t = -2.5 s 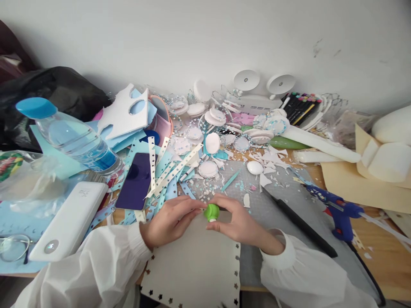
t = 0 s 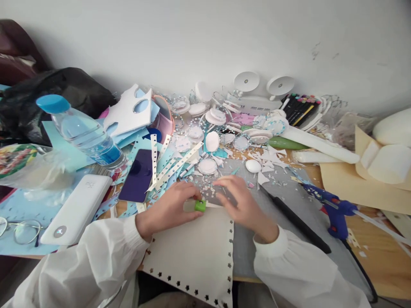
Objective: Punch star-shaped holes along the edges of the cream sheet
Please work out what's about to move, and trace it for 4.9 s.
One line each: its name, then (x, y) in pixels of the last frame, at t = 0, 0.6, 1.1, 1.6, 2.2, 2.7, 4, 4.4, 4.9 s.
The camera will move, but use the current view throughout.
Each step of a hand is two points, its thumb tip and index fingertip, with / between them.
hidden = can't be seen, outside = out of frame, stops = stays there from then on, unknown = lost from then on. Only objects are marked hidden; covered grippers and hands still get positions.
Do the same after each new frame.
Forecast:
cream sheet with star holes: (191, 252) (192, 251) (193, 252) (193, 253) (193, 254) (193, 254) (193, 258) (210, 258) (216, 252)
small green craft punch: (200, 205) (200, 215) (200, 215) (201, 215) (200, 215) (200, 215) (200, 217) (193, 210) (188, 185)
teal tweezers: (233, 173) (235, 176) (233, 187) (221, 201) (221, 195) (220, 199) (235, 173) stops
left hand: (201, 211)/(202, 203) (198, 219)/(203, 211) (204, 222)/(203, 212) (204, 221)/(201, 213) (204, 222)/(202, 212) (205, 222)/(202, 212) (204, 225)/(203, 213) (197, 199)/(193, 212) (190, 176)/(193, 193)
right hand: (218, 197)/(213, 186) (237, 178)/(233, 178) (226, 193)/(228, 191) (214, 206)/(212, 203) (213, 196)/(218, 198) (213, 203)/(214, 201) (236, 177)/(234, 169) (217, 205)/(227, 216) (221, 201)/(225, 211)

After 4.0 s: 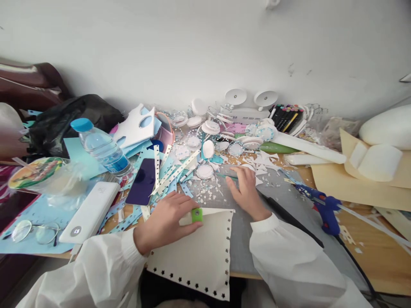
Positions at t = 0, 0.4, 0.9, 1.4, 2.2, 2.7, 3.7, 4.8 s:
cream sheet with star holes: (191, 250) (207, 249) (212, 245) (204, 244) (206, 250) (208, 250) (205, 247) (203, 245)
small green craft punch: (197, 215) (191, 208) (187, 187) (196, 178) (202, 202) (203, 199) (200, 203) (198, 200)
left hand: (201, 221)/(200, 211) (194, 197)/(191, 210) (188, 179)/(191, 194) (204, 182)/(203, 187) (212, 195)/(203, 209) (212, 195)/(209, 206) (207, 201)/(196, 206) (208, 197)/(193, 204)
right hand: (229, 178)/(228, 172) (212, 202)/(222, 213) (216, 199)/(221, 210) (209, 203)/(212, 211) (206, 207)/(213, 217) (211, 205)/(215, 213) (214, 199)/(218, 205) (211, 196)/(212, 206)

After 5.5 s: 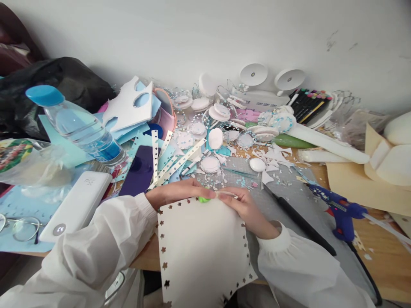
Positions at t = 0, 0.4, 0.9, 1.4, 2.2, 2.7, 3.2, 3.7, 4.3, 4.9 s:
cream sheet with star holes: (205, 252) (203, 251) (204, 252) (211, 261) (209, 263) (209, 255) (209, 259) (209, 244) (197, 254) (197, 255)
small green craft punch: (204, 198) (202, 200) (203, 200) (205, 207) (204, 205) (202, 194) (197, 182) (189, 184) (191, 210) (191, 215)
left hand: (213, 198)/(198, 204) (213, 199)/(194, 203) (213, 200)/(195, 203) (208, 216)/(204, 215) (212, 215)/(201, 214) (212, 205)/(192, 201) (207, 186)/(195, 197) (196, 191)/(198, 183) (198, 208)/(208, 209) (201, 211)/(206, 213)
right hand: (218, 195)/(212, 198) (217, 195)/(213, 201) (218, 194)/(213, 200) (188, 200)/(199, 201) (204, 196)/(205, 203) (215, 202)/(209, 202) (213, 205)/(210, 209) (215, 197)/(212, 200) (219, 198)/(212, 205) (211, 209)/(210, 209)

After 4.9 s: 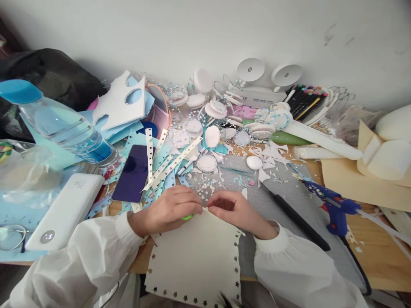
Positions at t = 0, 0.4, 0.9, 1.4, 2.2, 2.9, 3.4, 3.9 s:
cream sheet with star holes: (194, 258) (194, 258) (190, 257) (187, 259) (189, 258) (187, 257) (186, 255) (179, 266)
small green craft punch: (187, 217) hidden hidden hidden (192, 216) (194, 211) (189, 212) (187, 208)
left hand: (198, 213)/(203, 215) (198, 211)/(203, 214) (198, 209)/(202, 213) (199, 213)/(203, 216) (200, 217)/(201, 221) (199, 216)/(201, 219) (198, 205)/(200, 209) (200, 214)/(202, 192)
right hand: (208, 210)/(207, 210) (207, 206)/(208, 207) (207, 204)/(207, 206) (207, 210)/(207, 211) (210, 208)/(206, 208) (213, 203)/(211, 206) (247, 175)/(241, 177) (193, 213)/(182, 204)

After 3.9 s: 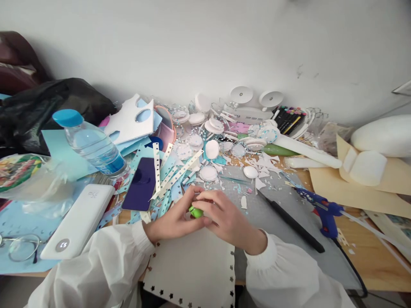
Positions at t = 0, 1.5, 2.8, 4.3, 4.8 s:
small green craft punch: (196, 211) (210, 202) (218, 210) (212, 216) (211, 215)
left hand: (207, 217)/(208, 197) (210, 219)/(203, 204) (206, 209)/(205, 215) (214, 225)/(204, 213) (211, 226)/(206, 216)
right hand: (201, 217)/(192, 207) (207, 212)/(208, 200) (215, 219)/(213, 209) (208, 223)/(214, 219) (210, 223)/(212, 221)

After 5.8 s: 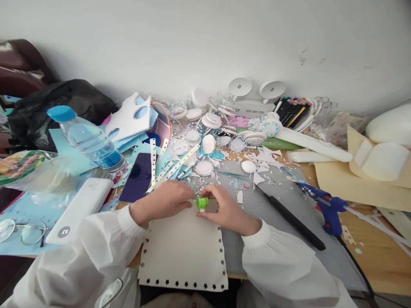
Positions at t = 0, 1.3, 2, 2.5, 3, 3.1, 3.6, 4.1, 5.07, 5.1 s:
cream sheet with star holes: (183, 245) (190, 238) (191, 238) (191, 238) (190, 237) (190, 237) (188, 246) (193, 259) (177, 253) (177, 253)
small green craft punch: (202, 204) (200, 207) (200, 208) (200, 208) (199, 207) (199, 207) (196, 210) (198, 215) (202, 208) (202, 208)
teal tweezers: (234, 175) (249, 167) (217, 191) (220, 190) (234, 176) (235, 173) (233, 179) (229, 183) stops
left hand: (190, 202)/(188, 205) (202, 213)/(202, 204) (202, 213)/(202, 203) (202, 213)/(203, 204) (202, 212)/(202, 203) (202, 212)/(202, 204) (199, 214)/(198, 207) (204, 209)/(196, 212) (191, 202)/(193, 208) (190, 202)/(193, 208)
right hand: (199, 213)/(201, 198) (244, 171)/(246, 166) (210, 193)/(213, 192) (211, 190)/(219, 192) (228, 176)/(234, 175) (228, 174)/(233, 173) (227, 179)/(226, 173) (198, 225)/(194, 206) (197, 222)/(195, 203) (196, 222)/(195, 204)

